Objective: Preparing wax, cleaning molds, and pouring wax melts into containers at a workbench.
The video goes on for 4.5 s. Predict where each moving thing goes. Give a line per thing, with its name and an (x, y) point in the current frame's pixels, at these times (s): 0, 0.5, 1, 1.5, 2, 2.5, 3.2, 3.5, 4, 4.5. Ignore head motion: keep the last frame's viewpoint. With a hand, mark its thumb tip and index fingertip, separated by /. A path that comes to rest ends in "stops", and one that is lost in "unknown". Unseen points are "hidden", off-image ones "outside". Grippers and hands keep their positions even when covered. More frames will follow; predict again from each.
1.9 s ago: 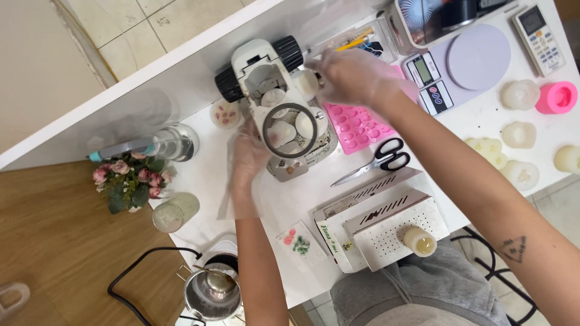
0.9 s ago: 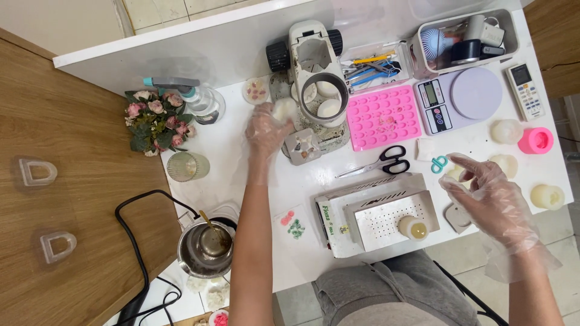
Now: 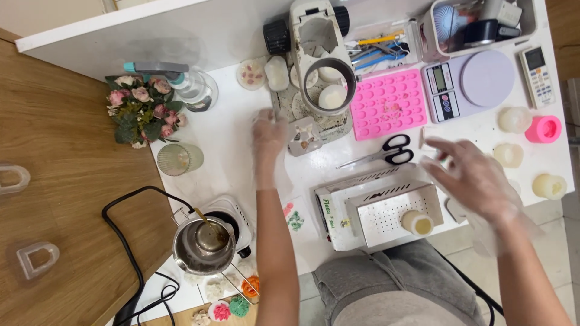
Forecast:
square gray mold with decorated wax: (304, 136) (304, 132) (288, 110) (285, 103) (289, 102) (297, 101) stops
tall round mold with white wax: (333, 98) (336, 96) (334, 97) (321, 96) (323, 92) stops
cylindrical mold with yellowish melted wax: (418, 223) (418, 223) (418, 223) (418, 223) (418, 223) (418, 223) (448, 228) (443, 227) (444, 229) (449, 231)
left hand: (281, 112)/(272, 113) (296, 144)/(299, 142) (279, 130)/(276, 123) (277, 123)/(275, 114) (276, 118)/(274, 110) (275, 122)/(264, 117) (413, 239)/(409, 213) (431, 249)/(421, 214) (433, 246)/(424, 213) (440, 244)/(434, 216)
right hand: (426, 166)/(428, 140) (322, 115)/(352, 100) (319, 112)/(343, 79) (312, 113)/(331, 89) (339, 114)/(341, 71) (480, 201)/(482, 171) (460, 254)/(456, 211) (465, 254)/(457, 216) (471, 253)/(457, 219) (475, 253)/(461, 224)

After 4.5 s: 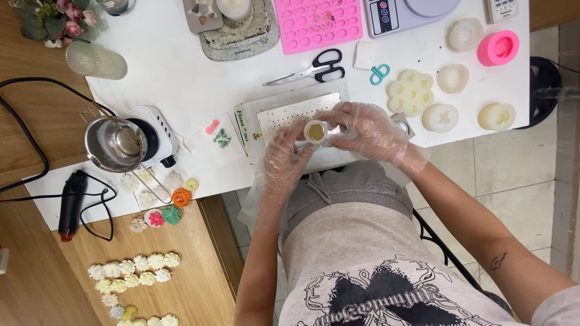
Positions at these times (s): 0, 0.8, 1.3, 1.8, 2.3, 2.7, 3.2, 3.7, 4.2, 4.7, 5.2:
cylindrical mold with yellowish melted wax: (315, 131) (316, 131) (315, 122) stops
yellow sculpting tool with white tips: outside outside outside outside outside outside (490, 80) (417, 94) (369, 76) (362, 73) (361, 86)
left hand: (314, 148)/(304, 117) (315, 147)/(306, 118) (317, 149)/(297, 120) (306, 173)/(274, 153) (308, 173)/(270, 158) (303, 169)/(262, 155) (322, 159)/(288, 138) (339, 143)/(302, 112) (333, 137)/(306, 107) stops
right hand: (328, 148)/(314, 118) (338, 143)/(325, 112) (366, 27)/(361, 15) outside outside outside (474, 80)/(461, 79) (409, 90)/(402, 95) (363, 74)/(355, 80) (355, 71)/(347, 80) (352, 84)/(346, 91)

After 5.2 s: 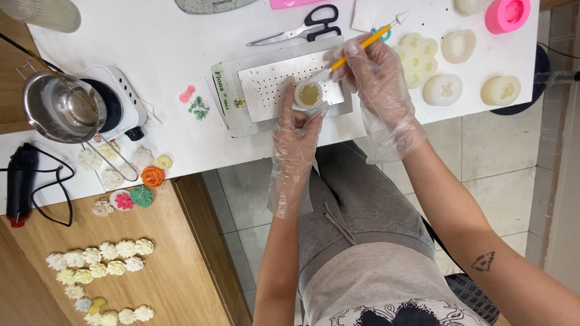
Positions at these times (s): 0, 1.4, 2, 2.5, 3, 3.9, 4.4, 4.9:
cylindrical mold with yellowish melted wax: (308, 94) (309, 88) (309, 85) (307, 75) stops
yellow sculpting tool with white tips: (361, 47) (372, 56) (374, 67) (375, 74) (365, 81) (381, 54) (365, 31) (227, 37)
left hand: (322, 115)/(288, 81) (322, 106)/(290, 73) (325, 105)/(290, 73) (324, 111)/(283, 77) (321, 124)/(277, 89) (311, 131)/(266, 100) (308, 126)/(259, 97) (137, 192)/(103, 188)
right hand: (350, 44)/(341, 56) (359, 54)/(352, 61) (360, 65)/(355, 69) (362, 71)/(356, 73) (352, 75)/(345, 77) (369, 41)/(366, 58) (355, 14)/(349, 50) (225, 13)/(223, 43)

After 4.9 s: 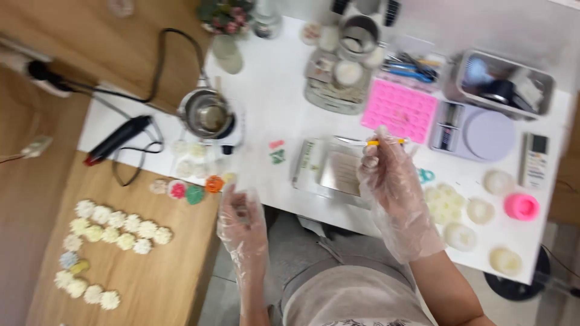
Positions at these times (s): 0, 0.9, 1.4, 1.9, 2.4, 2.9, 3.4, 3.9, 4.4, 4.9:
yellow sculpting tool with white tips: (385, 142) (241, 118) (241, 124) (246, 131) (226, 150) (218, 156) (240, 169) (352, 201) (469, 184) (441, 176)
left hand: (257, 195)/(236, 181) (227, 148)/(240, 152) (230, 149)/(245, 156) (235, 153)/(247, 159) (236, 154)/(248, 161) (237, 154)/(250, 163) (232, 159)/(240, 160) (214, 164)/(215, 162) (297, 181)/(292, 166) (369, 196)/(358, 170)
right hand: (386, 130)/(375, 142) (232, 113)/(237, 118) (232, 118)/(238, 124) (237, 124)/(240, 131) (213, 146)/(216, 146) (213, 152)/(211, 148) (232, 163)/(234, 156) (333, 193)/(337, 182) (469, 177)/(454, 178) (433, 170)/(422, 176)

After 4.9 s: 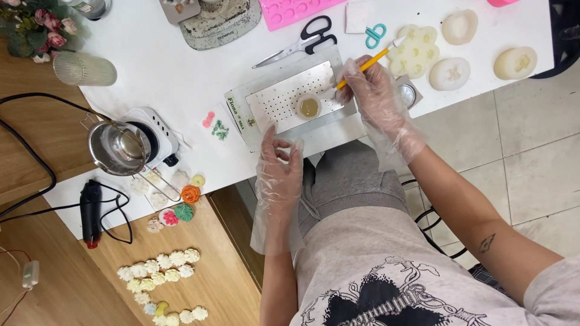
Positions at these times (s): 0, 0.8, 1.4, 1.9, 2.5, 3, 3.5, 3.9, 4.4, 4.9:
yellow sculpting tool with white tips: (362, 69) (366, 75) (377, 76) (200, 158) (370, 132) (377, 117) (377, 103) (375, 101) (374, 106) (370, 109)
left hand: (300, 146)/(273, 125) (289, 150)/(263, 129) (272, 158)/(247, 137) (143, 213)/(117, 213) (223, 190)/(192, 162) (257, 183)/(234, 156) (304, 147)/(280, 109) (317, 125)/(301, 82) (320, 121)/(304, 78) (318, 120)/(303, 79)
right hand: (348, 70)/(345, 80) (354, 72)/(350, 82) (371, 60)/(362, 81) (184, 158)/(190, 161) (362, 116)/(357, 120) (368, 104)/(365, 107) (367, 92)/(354, 99) (366, 90)/(357, 97) (365, 96)/(358, 101) (360, 101)/(357, 104)

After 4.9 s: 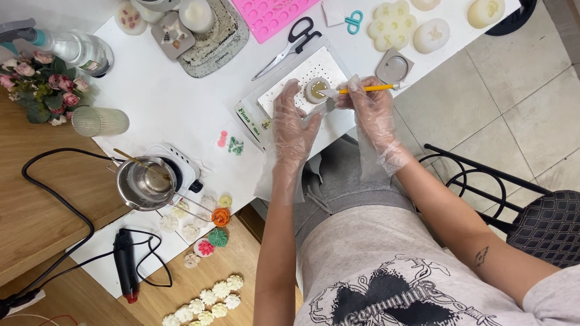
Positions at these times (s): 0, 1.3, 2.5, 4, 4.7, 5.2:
yellow sculpting tool with white tips: (366, 89) (271, 136) (192, 178) (200, 177) (240, 155) (376, 40)
left hand: (319, 114)/(296, 79) (228, 221)/(200, 211) (202, 202)/(221, 194) (214, 195)/(226, 188) (198, 220)/(195, 217) (206, 248)/(202, 243)
right hand: (355, 84)/(352, 89) (272, 122)/(273, 130) (177, 182)/(189, 178) (186, 184)/(191, 180) (219, 156)/(230, 153) (358, 32)/(357, 34)

